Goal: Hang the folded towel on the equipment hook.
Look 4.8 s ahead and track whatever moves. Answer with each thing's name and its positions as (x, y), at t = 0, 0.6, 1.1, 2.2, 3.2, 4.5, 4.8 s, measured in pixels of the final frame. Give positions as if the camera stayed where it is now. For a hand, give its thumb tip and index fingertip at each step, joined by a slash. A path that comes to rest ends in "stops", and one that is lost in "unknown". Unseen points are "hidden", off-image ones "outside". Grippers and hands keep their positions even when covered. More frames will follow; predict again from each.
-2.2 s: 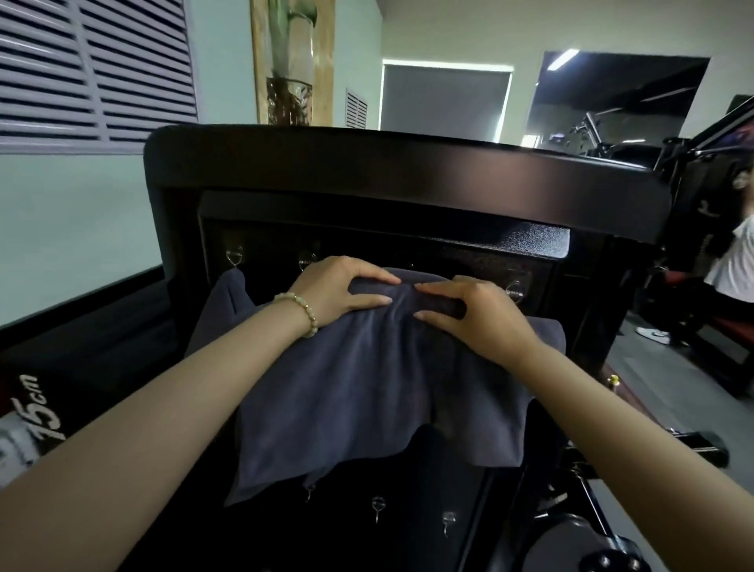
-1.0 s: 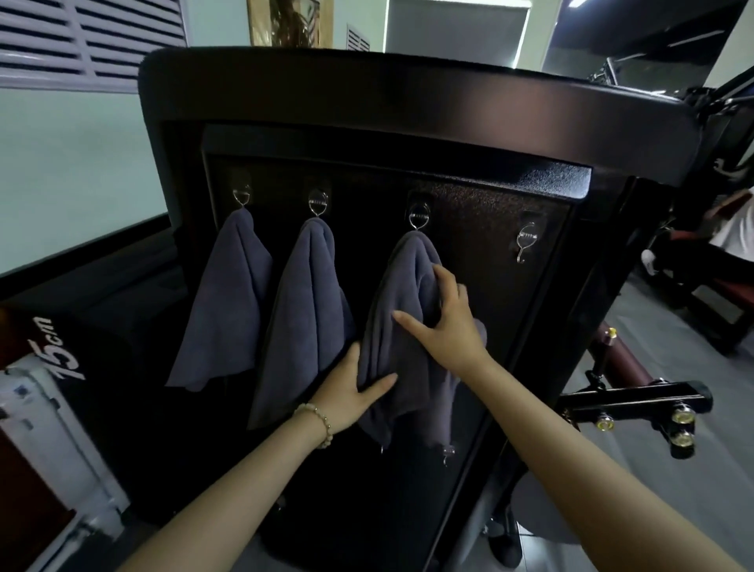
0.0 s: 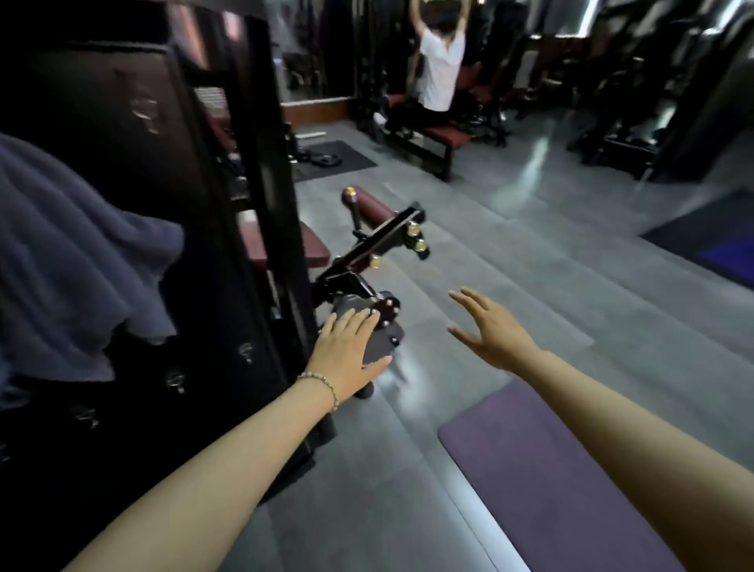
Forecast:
dark gray towel with white logo: hidden outside outside outside outside (525, 400) (378, 360)
left hand: (396, 350)/(376, 303) outside outside outside outside (537, 316)/(530, 322) (388, 273)/(373, 278)
right hand: (448, 328)/(451, 291) outside outside outside outside (552, 346)/(542, 345) (402, 294)/(394, 294)

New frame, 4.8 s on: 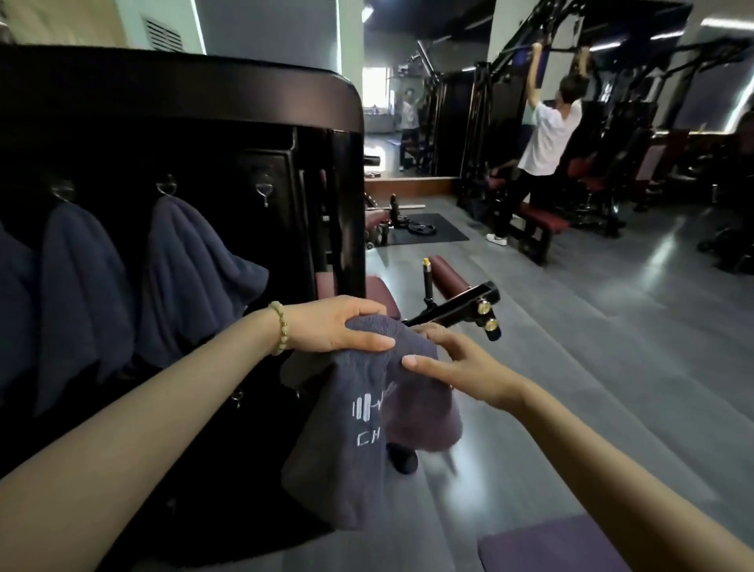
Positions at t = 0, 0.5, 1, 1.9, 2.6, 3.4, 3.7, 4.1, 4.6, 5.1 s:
dark gray towel with white logo: (368, 413) (323, 330) (287, 265) (278, 258) (275, 269) stops
left hand: (395, 339)/(382, 341) (280, 270)/(276, 254) (248, 216)/(258, 202) (286, 254)/(263, 216) (289, 292)/(259, 262) (290, 321)/(268, 276) (436, 386)/(429, 342) outside outside unknown
right hand: (404, 360)/(404, 360) (321, 254)/(325, 267) (297, 233)/(282, 214) (269, 219)/(274, 210) (261, 255)/(277, 227) (307, 274)/(321, 247) (491, 363)/(506, 330) outside unknown

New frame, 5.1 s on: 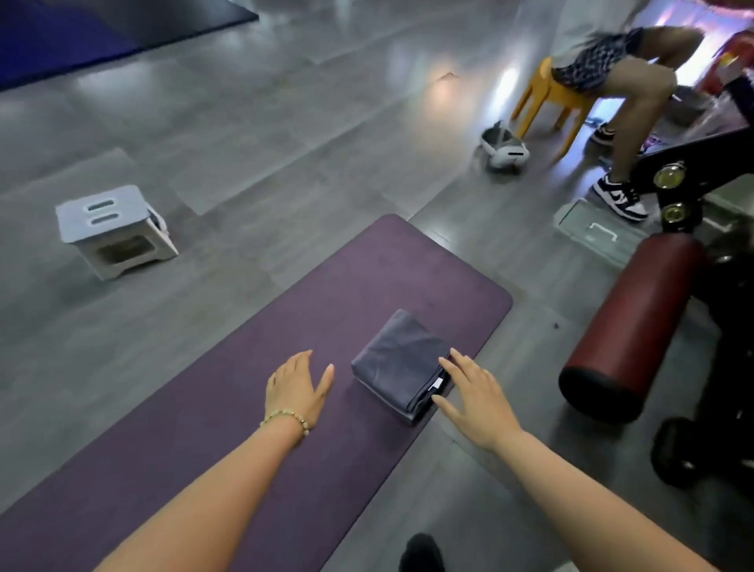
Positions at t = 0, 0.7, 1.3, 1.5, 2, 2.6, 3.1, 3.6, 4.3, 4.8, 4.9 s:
plain dark gray towel: (402, 360) (402, 356) (387, 344) (343, 345) (26, 339) hidden hidden hidden hidden hidden hidden
left hand: (328, 366)/(307, 349) (367, 364)/(352, 356) (371, 324)/(370, 334) (336, 311)/(334, 318) outside unknown
right hand: (429, 392)/(440, 354) (399, 404)/(402, 381) (416, 383)/(422, 365) (394, 360)/(399, 339) outside unknown

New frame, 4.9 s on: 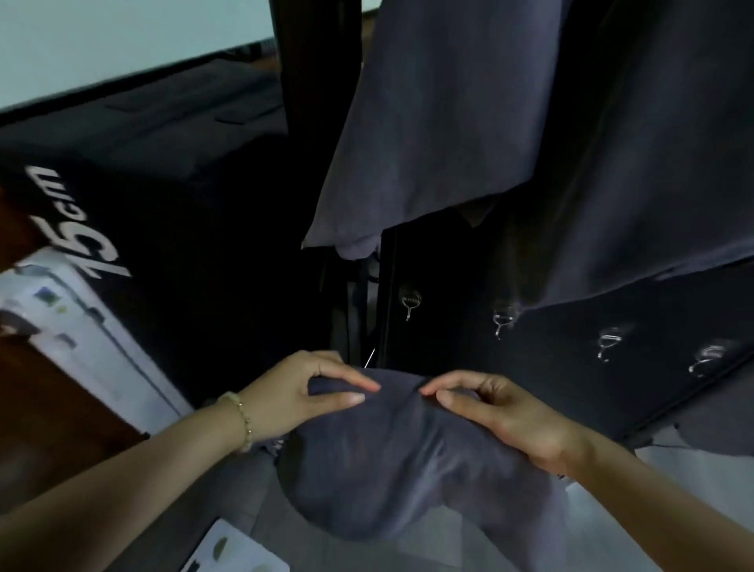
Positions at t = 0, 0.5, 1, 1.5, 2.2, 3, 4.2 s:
plain dark gray towel: (406, 460) (401, 355) (407, 372) (404, 394) (396, 376) stops
left hand: (365, 398)/(380, 386) (388, 324)/(401, 309) (405, 383)/(393, 335) (414, 412)/(393, 346) (560, 541)/(559, 470) unknown
right hand: (440, 398)/(418, 397) (422, 335)/(427, 316) (388, 349)/(410, 328) (386, 357)/(409, 346) (631, 558)/(656, 519) unknown

